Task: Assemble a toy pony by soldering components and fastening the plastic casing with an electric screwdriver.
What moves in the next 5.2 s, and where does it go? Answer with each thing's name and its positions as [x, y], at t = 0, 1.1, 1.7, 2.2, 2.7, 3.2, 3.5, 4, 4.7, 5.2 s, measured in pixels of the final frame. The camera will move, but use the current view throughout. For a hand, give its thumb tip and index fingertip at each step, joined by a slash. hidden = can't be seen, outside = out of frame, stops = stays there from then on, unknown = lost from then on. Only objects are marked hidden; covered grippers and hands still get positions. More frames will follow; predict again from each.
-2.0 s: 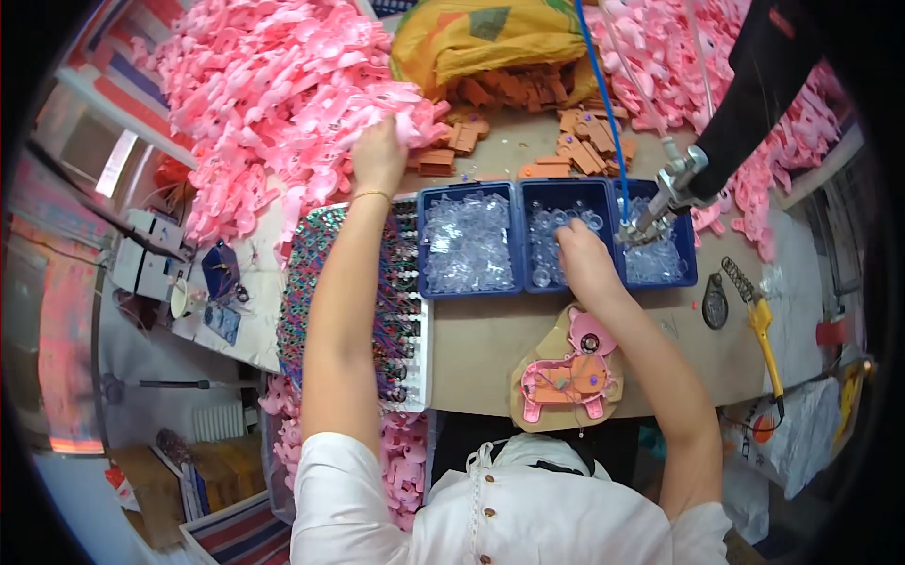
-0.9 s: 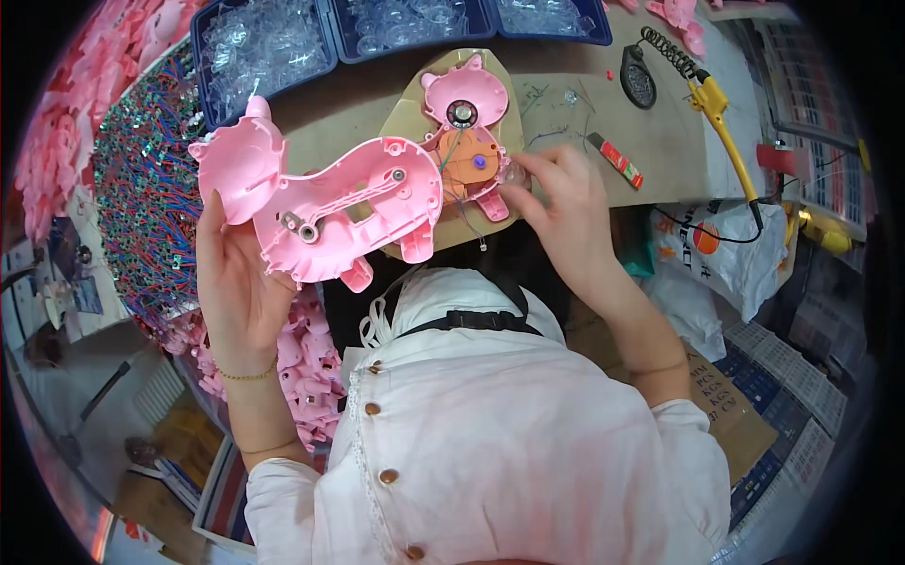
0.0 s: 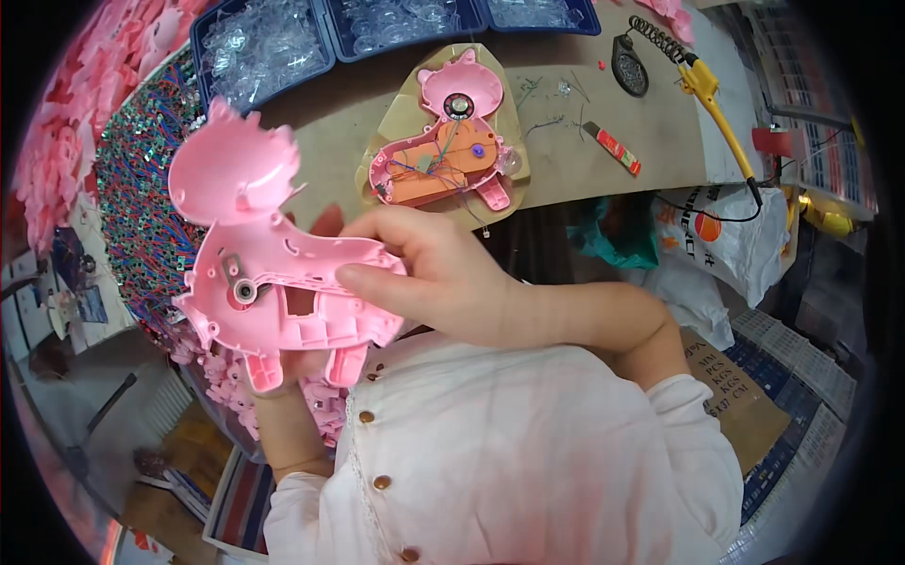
pink pony casing half with screw holes: [276, 268] [367, 143] [398, 151] [397, 151] [491, 132] [477, 120] [470, 118] [427, 153] [435, 150] [433, 127]
left hand: [269, 324]/[284, 219] [382, 180]/[365, 157] [413, 197]/[399, 175] [411, 197]/[393, 168] [410, 153]/[434, 114] [435, 197]/[426, 162] [435, 217]/[433, 178] [441, 250]/[465, 197] [394, 232]/[383, 191] [445, 186]/[395, 95]
right hand: [350, 284]/[339, 264] [469, 199]/[455, 187] [433, 185]/[432, 164] [430, 191]/[434, 177] [493, 133]/[451, 74] [465, 147]/[440, 124] [457, 141]/[438, 117] [469, 184]/[403, 131] [497, 188]/[409, 135] [475, 187]/[412, 143]

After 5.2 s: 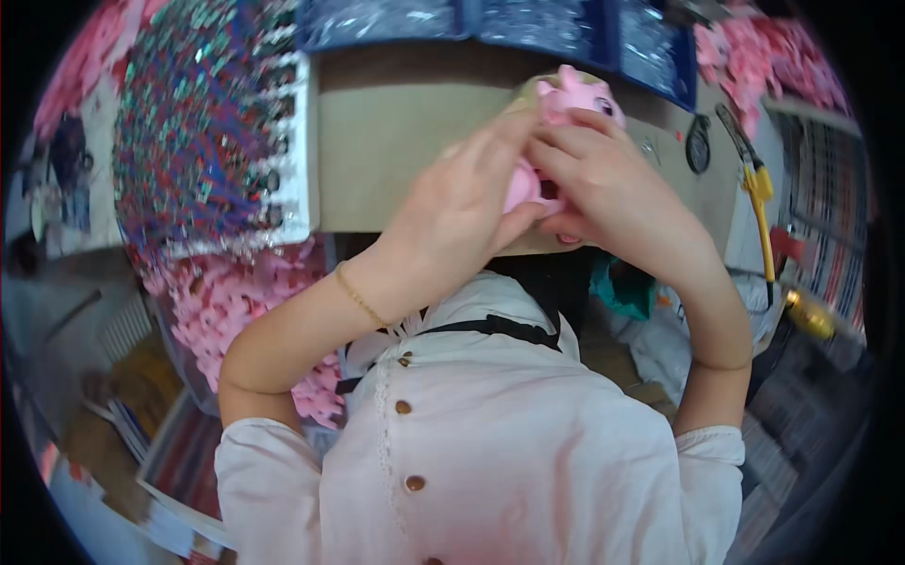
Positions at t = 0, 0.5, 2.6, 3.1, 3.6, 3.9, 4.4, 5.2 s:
black hanging electric screwdriver: hidden hidden hidden [769, 69] hidden [812, 165] [867, 255] hidden
left hand: [544, 208]/[546, 107] [526, 211]/[571, 150] [572, 200]/[577, 127] [572, 197]/[583, 124] [548, 176]/[576, 124] [547, 178]/[577, 121] [556, 165]/[581, 128] [511, 71]/[513, 58]
right hand: [559, 215]/[521, 151] [559, 228]/[550, 252] unknown

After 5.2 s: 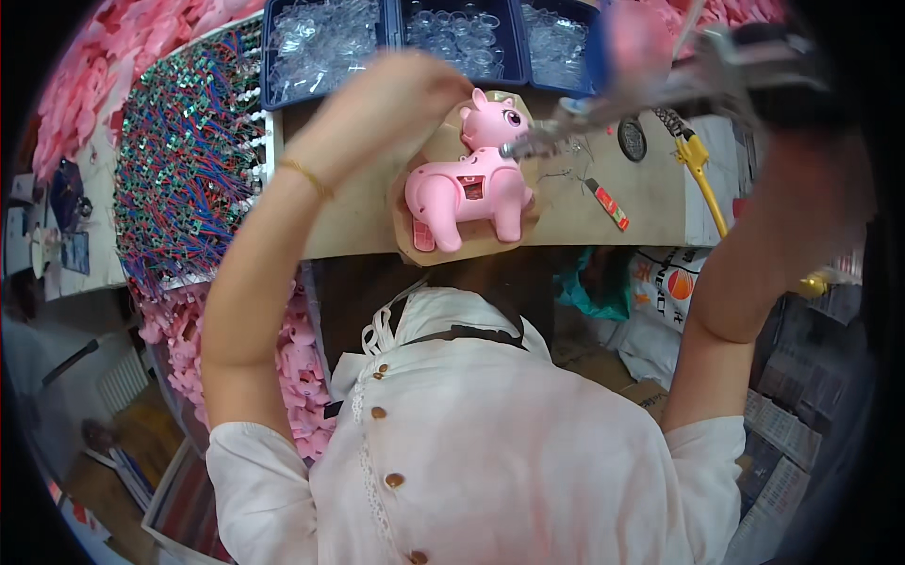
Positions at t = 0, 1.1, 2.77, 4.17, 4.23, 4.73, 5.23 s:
pink pony casing half with screw holes: [474, 177] [474, 177] [474, 177] [464, 180] [464, 180] [440, 216] [424, 216]
pink pony casing half with gearbox and speaker: [465, 189] [465, 189] [465, 189] [466, 186] [467, 187] [434, 232] [417, 238]
clear round plastic cap: [532, 199] [532, 199] [532, 199] [521, 195] [525, 198] [410, 159] [371, 178]
black hanging electric screwdriver: [756, 78] [654, 30] outside outside stops
small clear plastic insert: hidden hidden hidden hidden hidden [565, 44] [529, 246]
left hand: [422, 104]/[424, 94] outside [415, 241]/[416, 214] [439, 229]/[449, 173] [449, 230]/[463, 170] [419, 252]/[441, 204] [383, 224]/[435, 205]

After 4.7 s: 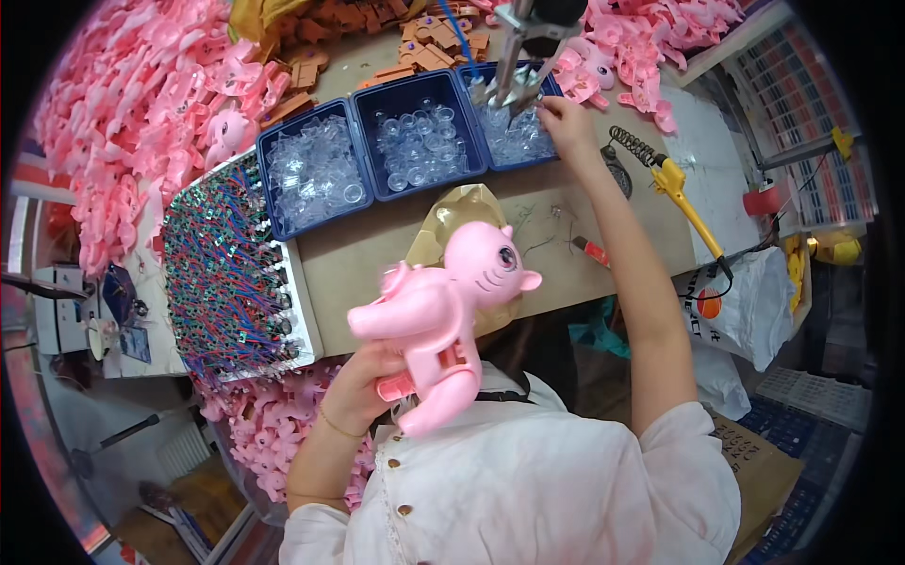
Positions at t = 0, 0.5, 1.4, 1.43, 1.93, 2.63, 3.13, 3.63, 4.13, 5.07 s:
pink pony casing half with screw holes: [438, 311] [419, 314] [381, 341] [382, 340] [404, 380] [365, 359] [275, 490] [288, 467] hidden hidden
pink pony casing half with gearbox and speaker: [424, 332] [412, 337] [367, 324] [368, 323] [424, 400] [391, 361] [282, 491] [295, 470] hidden hidden
clear round plastic cap: [392, 278] [366, 297] [324, 341] [324, 340] [388, 441] hidden hidden hidden hidden hidden
small clear plastic insert: [540, 106] [497, 338] hidden hidden hidden hidden hidden hidden hidden hidden
left hand: [408, 353]/[432, 304] [377, 334]/[429, 304] [423, 408]/[381, 327] [428, 409]/[381, 327] [425, 383]/[393, 331] [314, 334]/[401, 334] [273, 500]/[279, 491] [291, 479]/[304, 478] [271, 350]/[282, 337] [401, 63]/[391, 61]
right hand: [536, 111]/[533, 103] [509, 321]/[498, 302] [389, 411]/[386, 327] [388, 411]/[386, 327] [472, 320]/[425, 315] [378, 366]/[387, 212] outside outside [831, 331]/[780, 402] [552, 43]/[570, 41]

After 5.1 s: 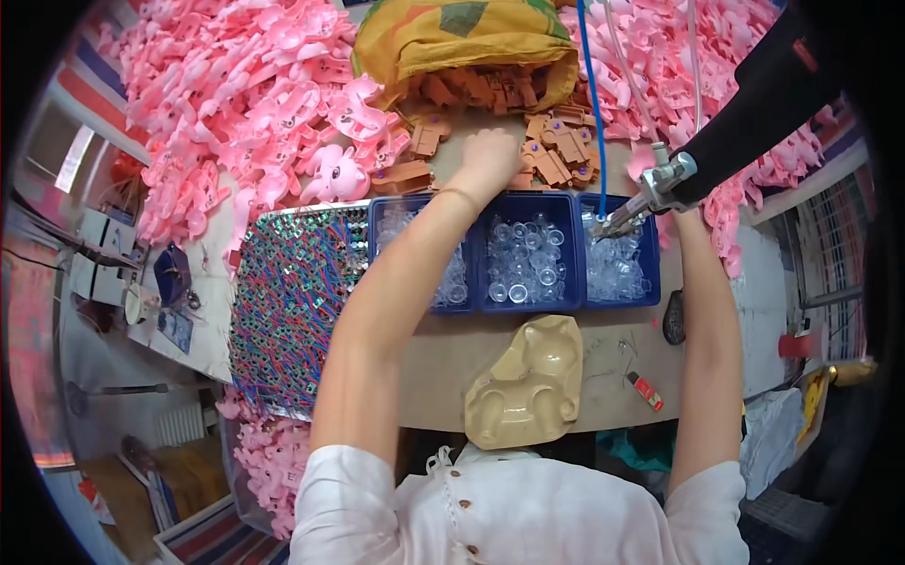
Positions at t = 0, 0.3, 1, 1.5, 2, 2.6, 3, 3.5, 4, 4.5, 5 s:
orange gearbox with motor: [518, 175] [493, 165] [428, 367] [509, 402] [527, 414] [529, 460] [556, 440] [539, 383] stops
circuit board with red and blue wires: hidden hidden hidden hidden hidden hidden hidden hidden [338, 326] [401, 398] [482, 417]
left hand: [509, 163]/[498, 156] [494, 162]/[484, 157] [406, 378]/[409, 357] [504, 375]/[504, 373] [517, 439]/[504, 390] [512, 483]/[523, 444] [539, 462]/[543, 432] [436, 391]/[434, 377] [340, 330]/[338, 317] [378, 408]/[377, 388] [474, 435]/[468, 413]
right hand: [637, 159]/[651, 157] [675, 154]/[691, 147] [551, 376]/[571, 328] [540, 431]/[539, 418] [551, 426]/[584, 379] [538, 486]/[555, 433] [594, 435]/[590, 400] [561, 378]/[563, 334] [577, 388]/[569, 367] [488, 449]/[491, 372] [503, 423]/[504, 407]

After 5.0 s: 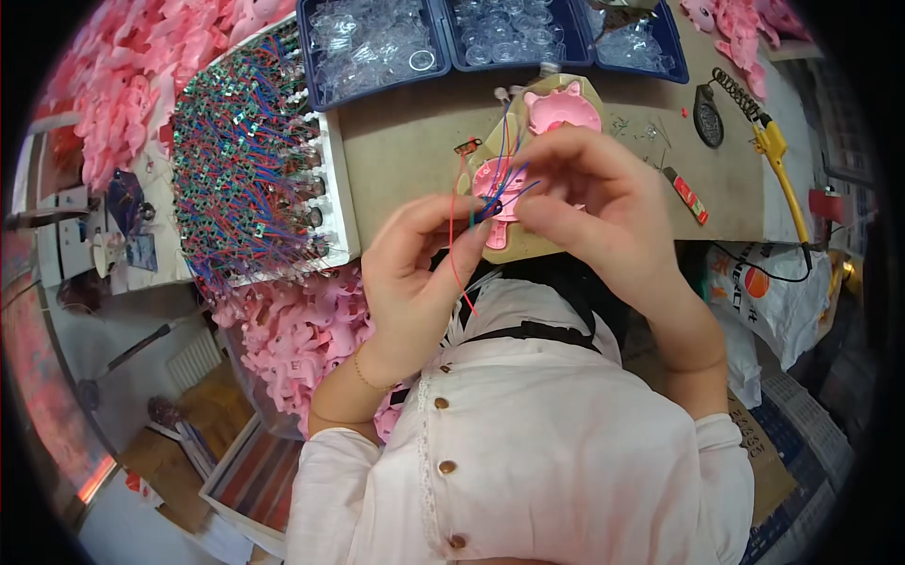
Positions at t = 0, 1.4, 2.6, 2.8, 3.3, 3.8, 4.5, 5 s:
circuit board with red and blue wires: [488, 202] [486, 168] [503, 191] [496, 211] [500, 198] stops
yellow soldering gun: [769, 141] [769, 141] [713, 242] [712, 270] [648, 301] [633, 295] [629, 304] [628, 295]
left hand: [479, 237]/[466, 200] [472, 176]/[476, 165] [518, 214]/[528, 204] [510, 241]/[513, 230] [526, 226]/[521, 217] [524, 225]/[522, 215] [517, 223]/[515, 211] [526, 226]/[522, 218]
right hand: [523, 206]/[521, 179] [737, 197]/[740, 186] [727, 283]/[745, 234] [720, 315]/[751, 268] [645, 365]/[691, 312] [623, 345]/[665, 304] [627, 338]/[632, 291] [619, 343]/[657, 312]

